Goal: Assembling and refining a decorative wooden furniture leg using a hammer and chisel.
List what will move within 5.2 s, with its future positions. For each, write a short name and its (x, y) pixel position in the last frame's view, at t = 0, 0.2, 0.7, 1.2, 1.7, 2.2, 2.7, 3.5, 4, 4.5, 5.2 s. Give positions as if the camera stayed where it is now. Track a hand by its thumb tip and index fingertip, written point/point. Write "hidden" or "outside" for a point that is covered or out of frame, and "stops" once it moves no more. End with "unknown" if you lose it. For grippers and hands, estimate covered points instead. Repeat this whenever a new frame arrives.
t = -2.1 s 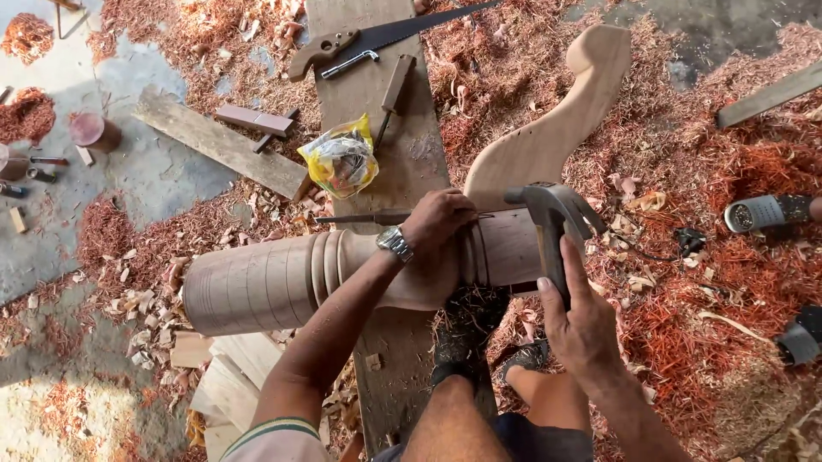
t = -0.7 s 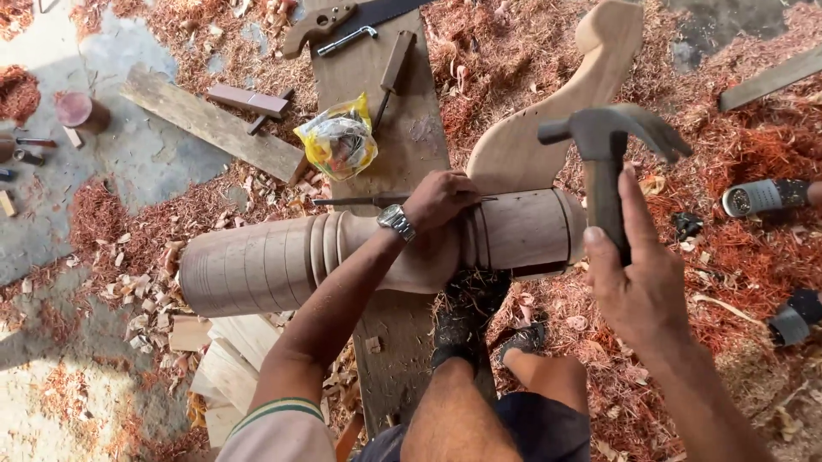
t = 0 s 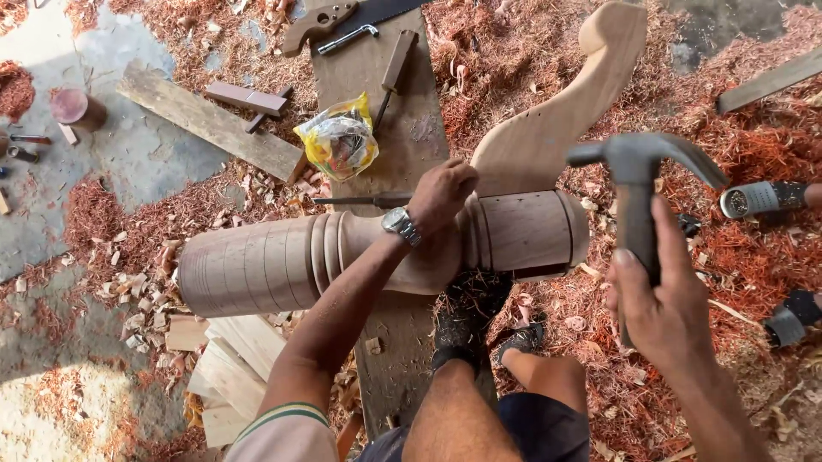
claw hammer: (635, 199) (644, 234) (601, 232) (573, 200) (556, 204) (624, 194) (640, 237) (624, 219) (582, 200) (574, 203) (588, 183)
thin metal nail: (475, 194) (485, 195) (514, 199) (514, 199) (516, 204) (515, 199) (518, 169) (532, 194) stops
left hand: (478, 184)/(476, 187) (498, 188)/(498, 187) (503, 198)/(500, 195) (503, 199)/(501, 197) (499, 198)/(503, 195) (505, 195)/(503, 194) (502, 170)/(506, 170) (521, 193)/(517, 193) stops
right hand: (622, 257)/(653, 197) (627, 283)/(665, 234) (586, 283)/(621, 241) (572, 253)/(594, 200) (555, 251)/(570, 203) (591, 250)/(610, 226) (623, 284)/(660, 243) (607, 273)/(644, 226) (587, 242)/(604, 192) (582, 250)/(594, 201) (588, 242)/(607, 198)

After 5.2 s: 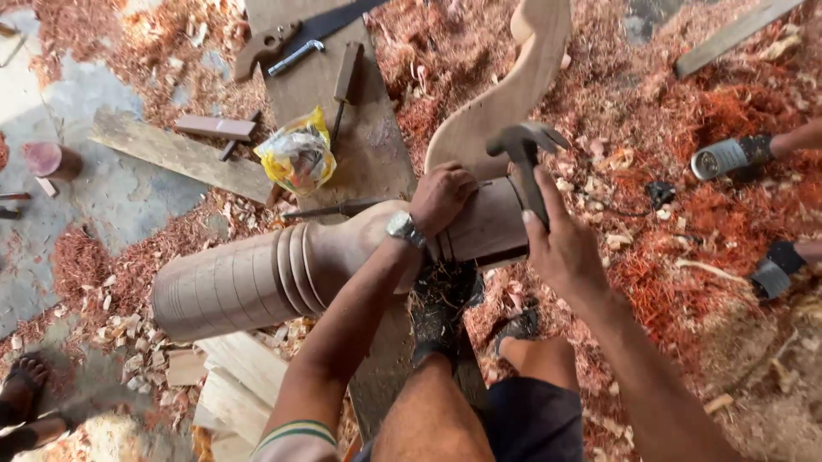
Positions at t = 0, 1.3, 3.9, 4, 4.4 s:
claw hammer: (525, 167) (494, 185) (586, 145) (587, 145) outside
turned wooden post with curved leg: (366, 254) (366, 254) (347, 237) (343, 236) (332, 230)
thin metal nail: (484, 184) hidden (373, 183) (371, 180) (347, 175)
left hand: (473, 183)/(474, 185) (401, 211)/(396, 210) (373, 184)/(368, 175) (373, 183)/(368, 176) (359, 184)/(353, 189)
right hand: (534, 223)/(546, 179) (527, 210)/(512, 163) unknown

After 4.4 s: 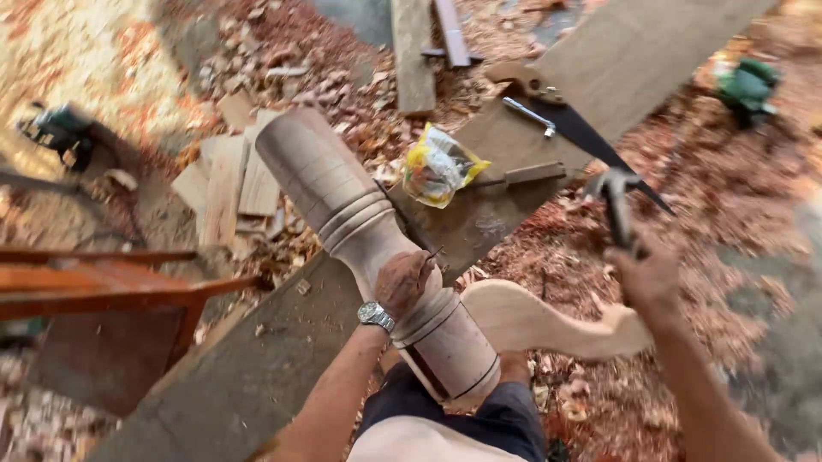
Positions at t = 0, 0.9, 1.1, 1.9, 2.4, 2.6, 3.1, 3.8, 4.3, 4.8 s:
claw hammer: (618, 209) (614, 104) stops
turned wooden post with curved leg: (385, 259) (363, 264) (353, 267) (356, 263) (367, 263) (362, 264) (363, 268) stops
long wooden-handled chisel: hidden (385, 233) (390, 232) (413, 228) (516, 244) (518, 232) (500, 219) (508, 225) (511, 232) (502, 293)
thin metal nail: (434, 253) (407, 252) hidden hidden hidden hidden hidden hidden hidden hidden
left hand: (431, 266)/(425, 262) (409, 265)/(403, 251) (397, 271)/(389, 251) (397, 279)/(366, 267) (395, 270)/(334, 279) (392, 272)/(334, 281) (393, 271)/(333, 281) (389, 270)/(332, 279) (393, 271)/(337, 281) (394, 274)/(337, 284)
right hand: (610, 255)/(623, 235) (431, 257)/(420, 242) (424, 203)/(417, 199) (427, 237)/(416, 213) (522, 251)/(504, 234) (518, 230)/(500, 221) (507, 216)/(488, 215) (507, 222)/(504, 220) (514, 228)/(504, 225) (516, 275)/(488, 275)

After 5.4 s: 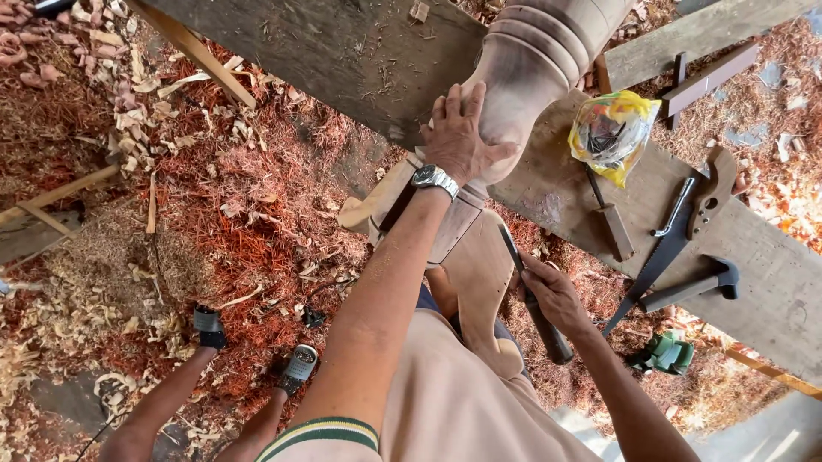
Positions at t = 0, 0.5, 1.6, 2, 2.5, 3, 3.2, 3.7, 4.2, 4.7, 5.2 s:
long wooden-handled chisel: (534, 295) (544, 264) (538, 264) (534, 276) (535, 258) (530, 262) (535, 306) (521, 286) (577, 266) (566, 243) (579, 258)
right hand: (527, 275)/(517, 250) (521, 251)/(507, 231) (521, 249)/(504, 233) (519, 268)/(509, 245) (518, 251)/(507, 231) (518, 255)/(505, 237) (512, 274)/(505, 253) (498, 261)/(495, 238) (559, 252)/(549, 231) (546, 230)/(540, 212) (560, 247)/(549, 230)

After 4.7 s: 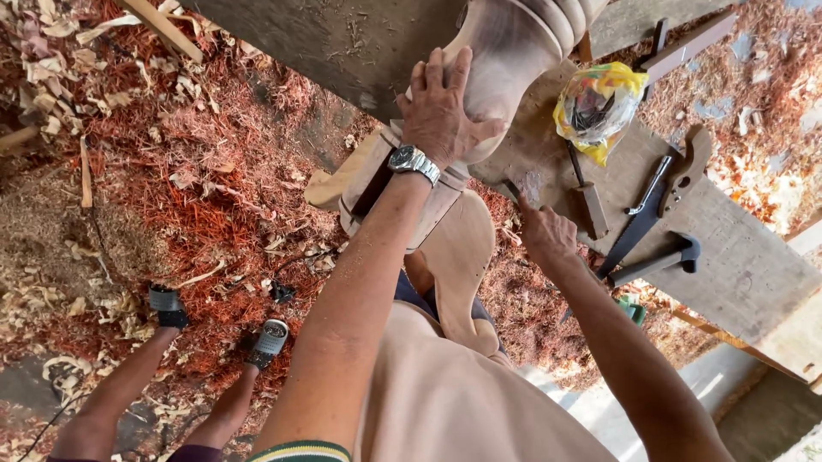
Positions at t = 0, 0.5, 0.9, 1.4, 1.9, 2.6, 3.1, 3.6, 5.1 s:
long wooden-handled chisel: (547, 228) (560, 245) (509, 258) (510, 252) (504, 263) (496, 280) (483, 292) (505, 293) (578, 258)
right hand: (528, 214)/(522, 196) (542, 233)/(531, 214) (490, 248)/(480, 224) (501, 238)/(478, 218) (491, 247)/(475, 225) (475, 249)/(474, 222) (465, 256)/(467, 230) (490, 262)/(488, 232) (565, 244)/(550, 222)

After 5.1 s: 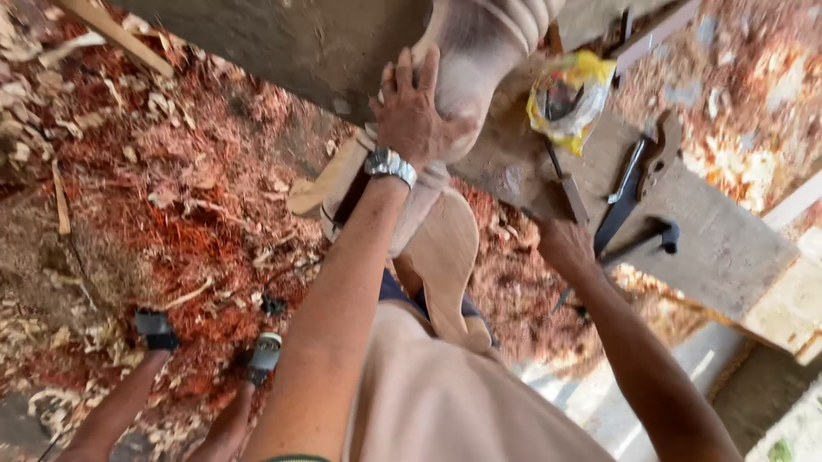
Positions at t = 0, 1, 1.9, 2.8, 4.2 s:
long wooden-handled chisel: (563, 240) (493, 247) (486, 255) (469, 280) (539, 208)
right hand: (549, 227)/(532, 207) (468, 235)/(455, 217) (471, 241)/(454, 220) (447, 248)/(446, 221) (532, 202)/(517, 174)

